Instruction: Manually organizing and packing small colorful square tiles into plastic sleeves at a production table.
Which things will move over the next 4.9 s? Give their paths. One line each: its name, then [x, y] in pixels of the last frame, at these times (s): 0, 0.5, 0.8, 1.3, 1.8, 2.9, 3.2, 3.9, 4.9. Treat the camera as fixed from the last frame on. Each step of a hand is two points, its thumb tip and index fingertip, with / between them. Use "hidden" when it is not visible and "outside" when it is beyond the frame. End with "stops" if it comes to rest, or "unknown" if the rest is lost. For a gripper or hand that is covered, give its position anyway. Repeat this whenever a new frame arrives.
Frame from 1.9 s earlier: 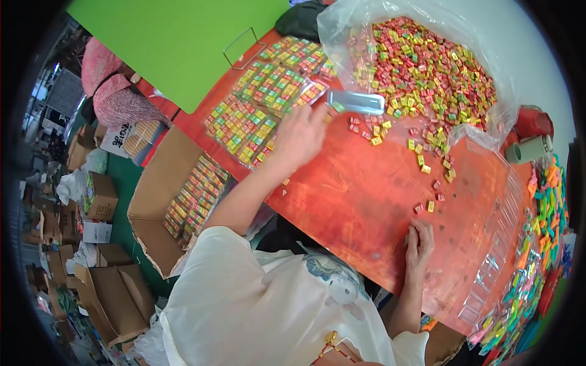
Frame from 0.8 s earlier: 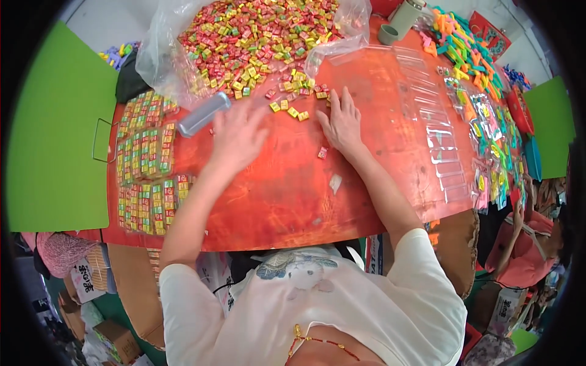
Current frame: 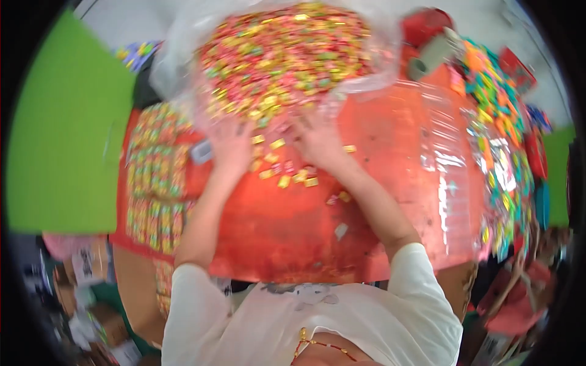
bunch of empty clear plastic sleeves: [453, 224] [453, 224] [458, 213] [452, 216] [368, 225] [337, 242] stops
left hand: [246, 137]/[249, 118] [281, 155]/[283, 127] [346, 238]/[368, 220] [350, 256]/[369, 240] [324, 203]/[331, 179] [297, 162]/[300, 144] [284, 183]/[282, 171] [295, 185]/[286, 174] [288, 186]/[282, 175]
right hand: [297, 141]/[292, 121] [408, 153]/[411, 138] [436, 197]/[448, 181] [422, 207]/[434, 192] [337, 224]/[353, 203] [332, 166]/[331, 155] [319, 183]/[321, 173] [308, 180]/[311, 174] [305, 167]/[299, 156]

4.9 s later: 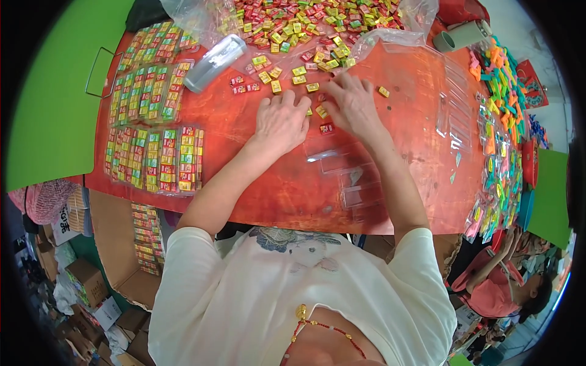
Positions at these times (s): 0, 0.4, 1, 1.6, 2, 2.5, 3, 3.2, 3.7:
row of mostly yellow tiles: hidden hidden hidden [301, 114] [300, 114] [314, 110] [312, 110] [310, 111] [307, 112]
left hand: [304, 120]/[300, 106] [290, 111]/[287, 98] [256, 70]/[251, 66] [283, 123]/[271, 116] [293, 126]/[285, 104] [310, 121]/[309, 102] [306, 122]/[306, 105] [309, 122]/[305, 104] [284, 79]/[281, 68]
right hand: [327, 103]/[322, 89] [312, 104]/[307, 91] [329, 85]/[329, 79] [330, 99]/[334, 97] [322, 114]/[329, 109] [327, 111]/[326, 104] [323, 114]/[320, 102] [318, 91]/[316, 80] [302, 56]/[302, 50]

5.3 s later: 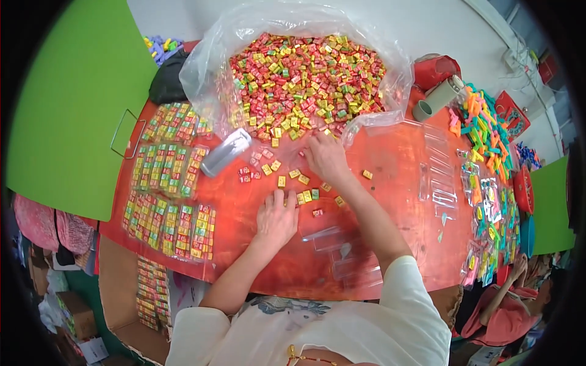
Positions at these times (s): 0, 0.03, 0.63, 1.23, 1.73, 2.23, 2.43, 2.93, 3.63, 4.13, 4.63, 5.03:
clear plastic tile sleeve: [321, 234] [321, 234] [321, 234] [321, 234] [321, 234] [321, 234] [321, 234] [321, 234] [321, 234] [332, 229] stops
row of mostly yellow tiles: [303, 198] [303, 198] [303, 198] [303, 198] [303, 198] [303, 198] [303, 198] [303, 198] [296, 197] [332, 218] [325, 220] [324, 221]
small green tile: hidden hidden hidden hidden hidden [268, 210] [270, 208] [263, 199] hidden hidden hidden hidden
left hand: [297, 210]/[290, 193] [296, 210]/[290, 193] [297, 213]/[291, 193] [297, 206]/[293, 189] [292, 205]/[287, 185] [271, 217]/[268, 202] [269, 214]/[268, 202] [264, 204]/[259, 192] [284, 206]/[283, 194] [319, 228]/[319, 209] [311, 233]/[306, 208] [305, 230]/[307, 209]
right hand: [307, 151]/[309, 142] [308, 142]/[310, 134] [296, 106]/[296, 101] [323, 152]/[328, 145] [328, 185]/[331, 181] [275, 212]/[274, 206] [276, 212]/[274, 207] [312, 196]/[313, 182] [307, 197]/[301, 184] [344, 218]/[340, 204] [345, 215]/[344, 206] [345, 213]/[342, 207]

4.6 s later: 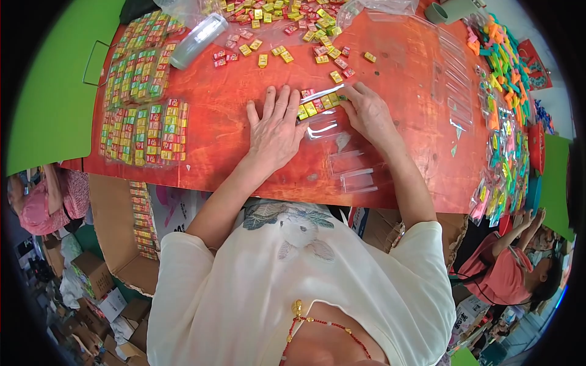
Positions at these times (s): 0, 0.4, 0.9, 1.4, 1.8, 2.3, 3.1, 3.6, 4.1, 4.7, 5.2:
clear plastic tile sleeve: [320, 103] [318, 103] [322, 101] [328, 99] [321, 102] [308, 103] [300, 106] [302, 105] [295, 95] [234, 113] [208, 127]
row of mostly yellow tiles: [318, 106] [317, 107] [318, 104] [319, 105] [319, 105] hidden hidden [305, 105] [296, 96] [237, 111] [208, 127]
left hand: [302, 124]/[296, 94] [296, 121]/[297, 96] [293, 117]/[296, 87] [307, 117]/[309, 84] [298, 125]/[307, 109] [287, 125]/[289, 113] [284, 124]/[286, 114] [286, 124]/[289, 110] [274, 114]/[277, 96] [243, 128]/[239, 106] [290, 164]/[288, 127]
right hand: [344, 104]/[343, 93] [343, 101]/[340, 94] [330, 119]/[313, 108] [313, 111]/[312, 105] [327, 104]/[327, 102] [305, 108]/[309, 108] [302, 107]/[308, 100] [329, 91]/[330, 88] [326, 104]/[320, 90] [358, 108]/[354, 95] [346, 150]/[344, 127]

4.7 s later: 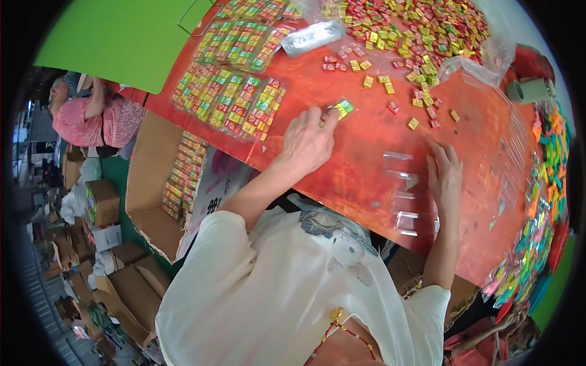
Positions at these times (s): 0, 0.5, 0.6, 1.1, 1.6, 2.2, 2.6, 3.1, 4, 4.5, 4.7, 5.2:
clear plastic tile sleeve: [330, 117] [299, 118] stops
bunch of empty clear plastic sleeves: [410, 194] [418, 190] [419, 192] [395, 177] stops
row of mostly yellow tiles: [331, 116] [299, 118] stops
handful of colorful tiles: hidden hidden hidden hidden hidden hidden outside outside [420, 59] [410, 73] [412, 71] [414, 81]
left hand: [328, 134]/[332, 113] [358, 184]/[371, 150] [374, 200]/[393, 165] [372, 114]/[376, 90] [378, 108]/[377, 92] [398, 26]/[392, 8] outside outside [408, 88]/[424, 73] [425, 92]/[434, 75] [396, 86]/[406, 65] [362, 91]/[366, 74]
right hand: [431, 157]/[431, 144] [408, 190]/[416, 169] [405, 193]/[414, 171] [406, 153]/[413, 135] [407, 123]/[411, 119] [426, 55]/[428, 46] [464, 16]/[467, 20] outside [421, 81]/[430, 61] [434, 88]/[446, 67] [409, 103]/[414, 76] [407, 112]/[405, 95]

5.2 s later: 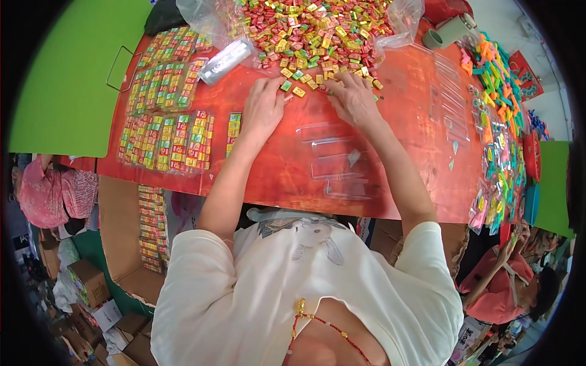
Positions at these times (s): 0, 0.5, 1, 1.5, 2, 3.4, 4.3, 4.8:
row of red, yellow and green tiles: hidden hidden [296, 114] [297, 115] [297, 115] [315, 103] [305, 108] [305, 108]
left hand: [281, 94]/[281, 77] [288, 113]/[280, 112] [294, 114]/[288, 109] [265, 93]/[260, 85] [279, 120]/[275, 111] [316, 114]/[308, 99] [289, 122]/[282, 89] [296, 126]/[287, 100]
right hand: [330, 98]/[323, 83] [308, 109]/[311, 102] [314, 107]/[309, 97] [292, 91]/[292, 80] [319, 107]/[314, 98] [333, 92]/[329, 88] [334, 120]/[335, 103] [322, 112]/[318, 93]

